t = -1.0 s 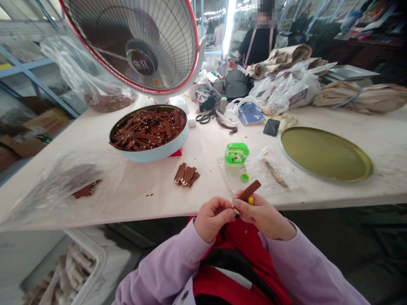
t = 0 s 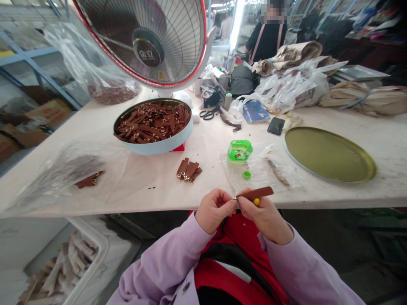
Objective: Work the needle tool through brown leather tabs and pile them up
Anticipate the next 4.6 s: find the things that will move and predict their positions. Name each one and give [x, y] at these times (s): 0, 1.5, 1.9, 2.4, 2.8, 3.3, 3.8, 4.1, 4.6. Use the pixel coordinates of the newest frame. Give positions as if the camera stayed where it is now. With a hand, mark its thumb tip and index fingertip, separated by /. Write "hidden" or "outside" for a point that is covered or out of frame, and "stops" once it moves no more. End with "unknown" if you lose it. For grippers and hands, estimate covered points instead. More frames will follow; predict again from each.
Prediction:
yellow-handled needle tool: [256, 202] [270, 168] [274, 171] [285, 173] [291, 182] [293, 199] [249, 199] [237, 189] [235, 185]
brown leather tab with metal ring: [257, 194] [235, 164] [239, 165] [244, 168] [255, 174] [255, 185] [245, 188] [198, 166] hidden
left hand: [240, 201]/[229, 203] [228, 170]/[225, 174] [232, 172]/[229, 175] [238, 175]/[234, 178] [247, 183]/[242, 187] [242, 193]/[238, 196] [232, 199]/[228, 199] [195, 179]/[194, 180] [164, 124]/[163, 122]
right hand: [237, 197]/[238, 203] [272, 159]/[266, 164] [276, 162]/[270, 167] [292, 164]/[283, 168] [300, 169]/[286, 175] [283, 186]/[271, 189] [231, 197]/[230, 200] [224, 185]/[222, 182] [222, 181]/[219, 183]

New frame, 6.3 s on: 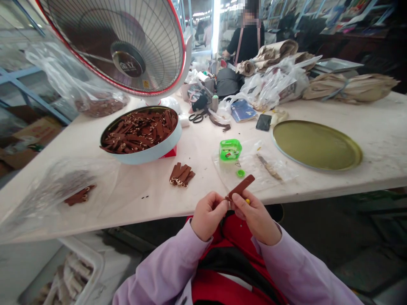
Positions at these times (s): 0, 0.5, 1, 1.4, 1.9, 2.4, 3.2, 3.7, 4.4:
yellow-handled needle tool: [247, 202] [244, 199] [249, 204] [255, 210] [247, 203] [269, 166] [267, 168] [278, 178] [269, 197]
brown leather tab with metal ring: [242, 186] [239, 186] [242, 190] [251, 195] [246, 192] [234, 168] [235, 167] [242, 172] [243, 183]
left hand: [228, 203]/[224, 209] [228, 201]/[228, 207] [237, 208]/[228, 207] [237, 205]/[228, 206] [231, 200]/[231, 199] [226, 175]/[226, 180] [230, 174]/[227, 179] [237, 182]/[234, 187] [231, 193]/[228, 194]
right hand: [232, 196]/[230, 200] [230, 194]/[229, 196] [234, 202]/[232, 202] [239, 202]/[233, 204] [233, 197]/[231, 197] [272, 156]/[261, 161] [269, 158]/[260, 163] [291, 163]/[275, 170] [259, 186]/[250, 189]

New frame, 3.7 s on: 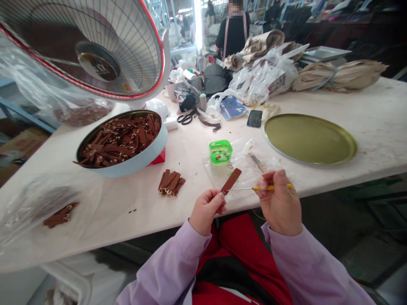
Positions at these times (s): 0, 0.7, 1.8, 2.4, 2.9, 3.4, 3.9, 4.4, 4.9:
yellow-handled needle tool: [268, 188] [259, 212] [217, 192] [217, 212] [242, 226] [244, 225] [240, 227] [238, 222] [238, 214]
brown leather tab with metal ring: [231, 180] [230, 195] hidden hidden hidden hidden hidden hidden hidden
brown leather tab with metal ring: hidden hidden hidden [209, 191] [235, 212] [239, 212] [238, 213] [235, 211] [237, 205]
left hand: [225, 194]/[223, 198] [217, 208]/[216, 209] [141, 138]/[137, 143] [202, 198]/[202, 203] [213, 228]/[211, 233] [225, 241]/[222, 238] [226, 236]/[214, 229] [221, 228]/[211, 226] [220, 215]/[218, 217]
right hand: [281, 171]/[265, 178] [247, 200]/[239, 202] [205, 189]/[202, 190] [206, 207]/[200, 196] [220, 223]/[218, 222] [224, 227]/[224, 225] [220, 223]/[220, 229] [217, 219]/[217, 226] [220, 211]/[219, 216]

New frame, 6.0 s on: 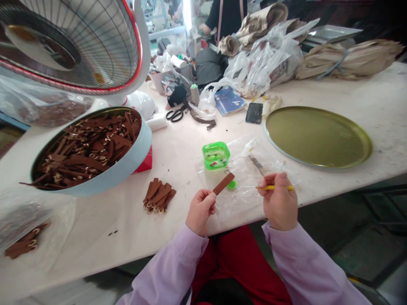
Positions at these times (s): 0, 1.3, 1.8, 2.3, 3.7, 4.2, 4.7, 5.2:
yellow-handled needle tool: [271, 187] [229, 278] [211, 241] [215, 218] [245, 280] [241, 272] [241, 267] [259, 192]
brown leather tab with metal ring: [223, 183] [224, 268] [146, 206] hidden hidden hidden hidden hidden
brown leather tab with metal ring: hidden hidden hidden hidden [232, 258] [237, 252] [239, 247] [212, 199]
left hand: [217, 195]/[213, 198] [198, 290]/[195, 294] [145, 209]/[141, 217] [95, 151]/[103, 151] outside/[217, 302] [219, 297]/[208, 276] [216, 268]/[215, 256] [205, 213]/[205, 217]
right hand: [281, 173]/[264, 179] [201, 278]/[200, 278] [190, 243]/[192, 224] [197, 219]/[194, 213] [216, 284]/[222, 276] [217, 268]/[216, 262] [215, 257]/[214, 258] [261, 179]/[250, 184]

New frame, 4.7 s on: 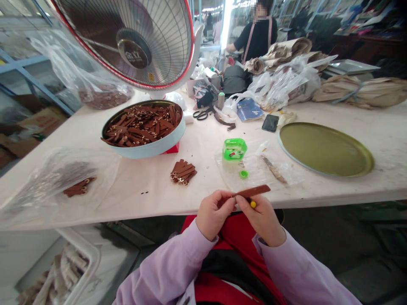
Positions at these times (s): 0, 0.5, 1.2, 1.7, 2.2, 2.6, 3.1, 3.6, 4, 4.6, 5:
yellow-handled needle tool: [253, 204] [269, 170] [278, 169] [279, 183] [260, 199] [227, 199] [239, 183] [242, 180] [242, 187] [254, 206] [252, 206]
brown leather tab with metal ring: [254, 191] [232, 172] [239, 167] [248, 178] [245, 187] [215, 185] hidden hidden hidden hidden hidden
brown leather tab with metal ring: hidden hidden hidden hidden hidden hidden hidden hidden [229, 169] [253, 193] [245, 192]
left hand: [237, 200]/[235, 199] [226, 179]/[224, 184] [234, 174]/[231, 178] [237, 185]/[234, 189] [233, 201]/[227, 202] [200, 195]/[199, 196] [159, 138]/[159, 141] [152, 118]/[152, 120] [213, 175]/[208, 183] [237, 206]/[230, 208] [236, 212]/[229, 206]
right hand: [235, 197]/[233, 201] [272, 160]/[263, 165] [286, 160]/[274, 165] [301, 169]/[280, 175] [241, 192]/[243, 205] [213, 198]/[215, 197] [223, 179]/[220, 181] [228, 175]/[224, 179] [227, 182]/[222, 183] [235, 200]/[236, 204] [235, 202]/[235, 207]

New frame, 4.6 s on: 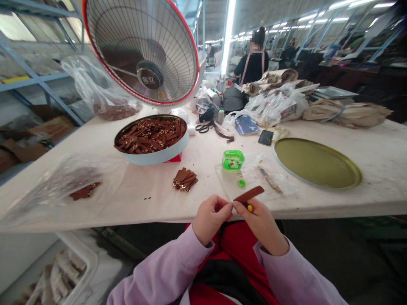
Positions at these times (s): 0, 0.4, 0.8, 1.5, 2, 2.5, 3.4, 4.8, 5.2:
yellow-handled needle tool: [250, 208] [248, 208] [251, 207] [250, 205] [250, 191] [266, 176] [273, 185] [243, 191] hidden
brown leather tab with metal ring: [249, 196] [242, 195] [247, 195] [247, 195] [243, 183] [237, 174] [246, 179] hidden hidden
left hand: [235, 207]/[229, 210] [234, 212]/[228, 208] [236, 204]/[226, 204] [235, 200]/[228, 204] [235, 193]/[232, 194] [232, 182]/[231, 184] [240, 189]/[237, 191] [173, 161]/[171, 161] [163, 128]/[163, 130]
right hand: [234, 202]/[234, 207] [233, 204]/[234, 209] [236, 201]/[234, 207] [234, 199]/[233, 205] [238, 187]/[238, 190] [269, 168]/[259, 171] [283, 173]/[267, 178] [230, 186]/[227, 189] unknown

